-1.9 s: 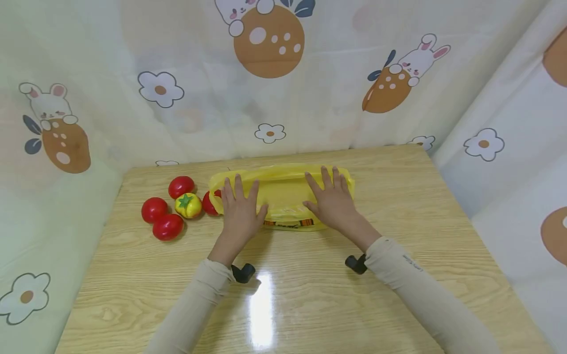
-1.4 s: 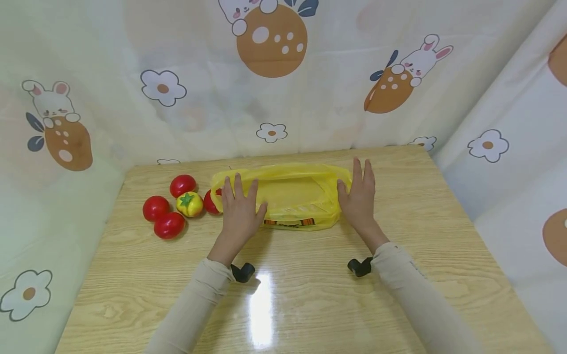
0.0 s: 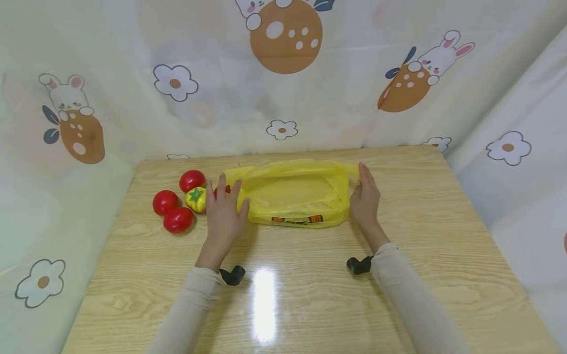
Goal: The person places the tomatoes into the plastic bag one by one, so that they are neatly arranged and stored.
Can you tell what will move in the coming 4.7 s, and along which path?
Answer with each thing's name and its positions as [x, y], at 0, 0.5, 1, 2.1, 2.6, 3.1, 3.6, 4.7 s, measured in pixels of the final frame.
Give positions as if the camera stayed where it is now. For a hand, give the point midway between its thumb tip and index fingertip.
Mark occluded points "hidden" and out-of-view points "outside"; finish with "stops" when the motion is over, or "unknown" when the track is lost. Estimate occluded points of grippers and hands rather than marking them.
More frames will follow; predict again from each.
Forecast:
red oval tomato: [178, 220] [182, 216] [182, 219] [219, 185] [235, 175] [256, 174] [267, 178] [273, 196]
left hand: [254, 189] [189, 207] [195, 212] [232, 183] [249, 172] [270, 172] [281, 176] [288, 190]

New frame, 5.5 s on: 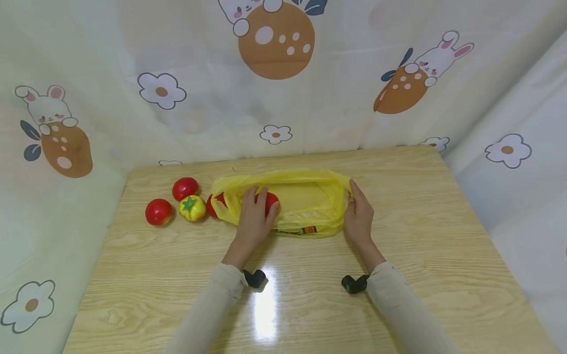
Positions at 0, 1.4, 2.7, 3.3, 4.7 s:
red round tomato: [159, 211] [159, 211] [161, 216] [155, 208] [169, 180]
left hand: [283, 195] [179, 208] [175, 211] [168, 205] [184, 178]

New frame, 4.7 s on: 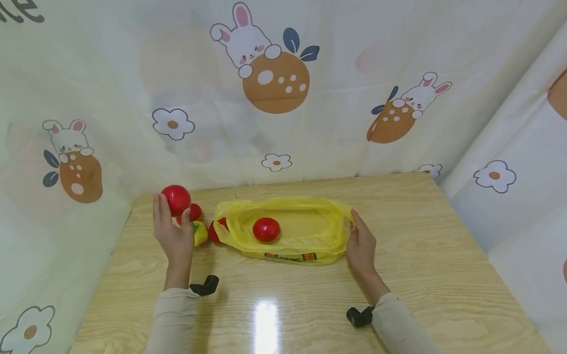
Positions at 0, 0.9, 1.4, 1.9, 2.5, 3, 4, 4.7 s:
red round tomato: [175, 201] [217, 194] [246, 199] [274, 207] [293, 215] [297, 224] [298, 233] [298, 233]
left hand: [189, 200] [230, 195] [258, 202] [285, 209] [304, 216] [310, 223] [270, 213] [214, 225]

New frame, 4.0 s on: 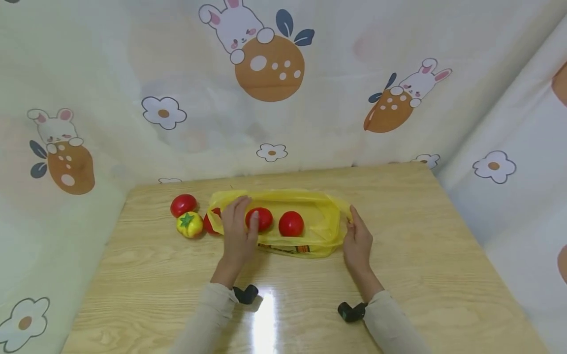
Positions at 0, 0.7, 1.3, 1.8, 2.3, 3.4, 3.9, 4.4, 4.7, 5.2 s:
red and yellow tomato with green stem: [190, 224] [192, 224] [186, 216] [187, 197] [228, 196] [275, 211] [280, 212] [282, 203] stops
left hand: [265, 206] [209, 217] [199, 210] [200, 192] [243, 194] [292, 211] [296, 211] [292, 213] [289, 214] [287, 214]

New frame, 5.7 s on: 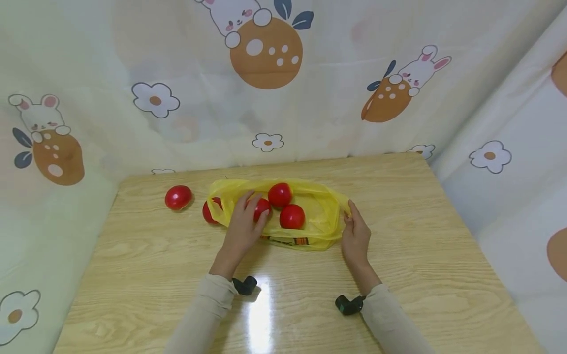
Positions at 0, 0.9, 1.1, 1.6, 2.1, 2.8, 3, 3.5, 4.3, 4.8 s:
dark red tomato: [178, 198] [178, 198] [178, 198] [178, 198] [180, 197] [182, 198] [181, 194] [179, 182] [184, 177] [194, 172]
left hand: [275, 203] [223, 197] [200, 195] [189, 190] [198, 191] [197, 192] [195, 189] [194, 178] [198, 172] [209, 168]

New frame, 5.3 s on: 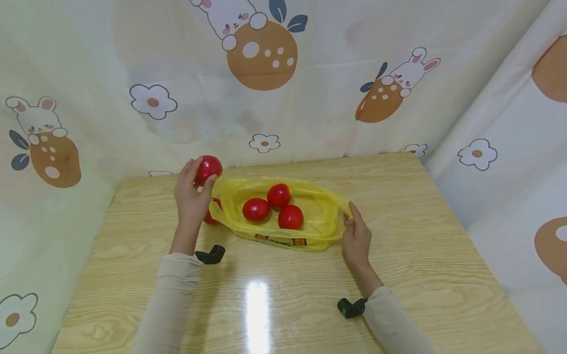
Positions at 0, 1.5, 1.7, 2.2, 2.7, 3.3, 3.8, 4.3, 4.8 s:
dark red tomato: [208, 170] [229, 175] [236, 178] [257, 193] [259, 194] [266, 199] [270, 199] [272, 206] [275, 213]
left hand: [221, 167] [243, 172] [250, 176] [271, 191] [273, 193] [280, 196] [283, 197] [282, 205] [286, 211]

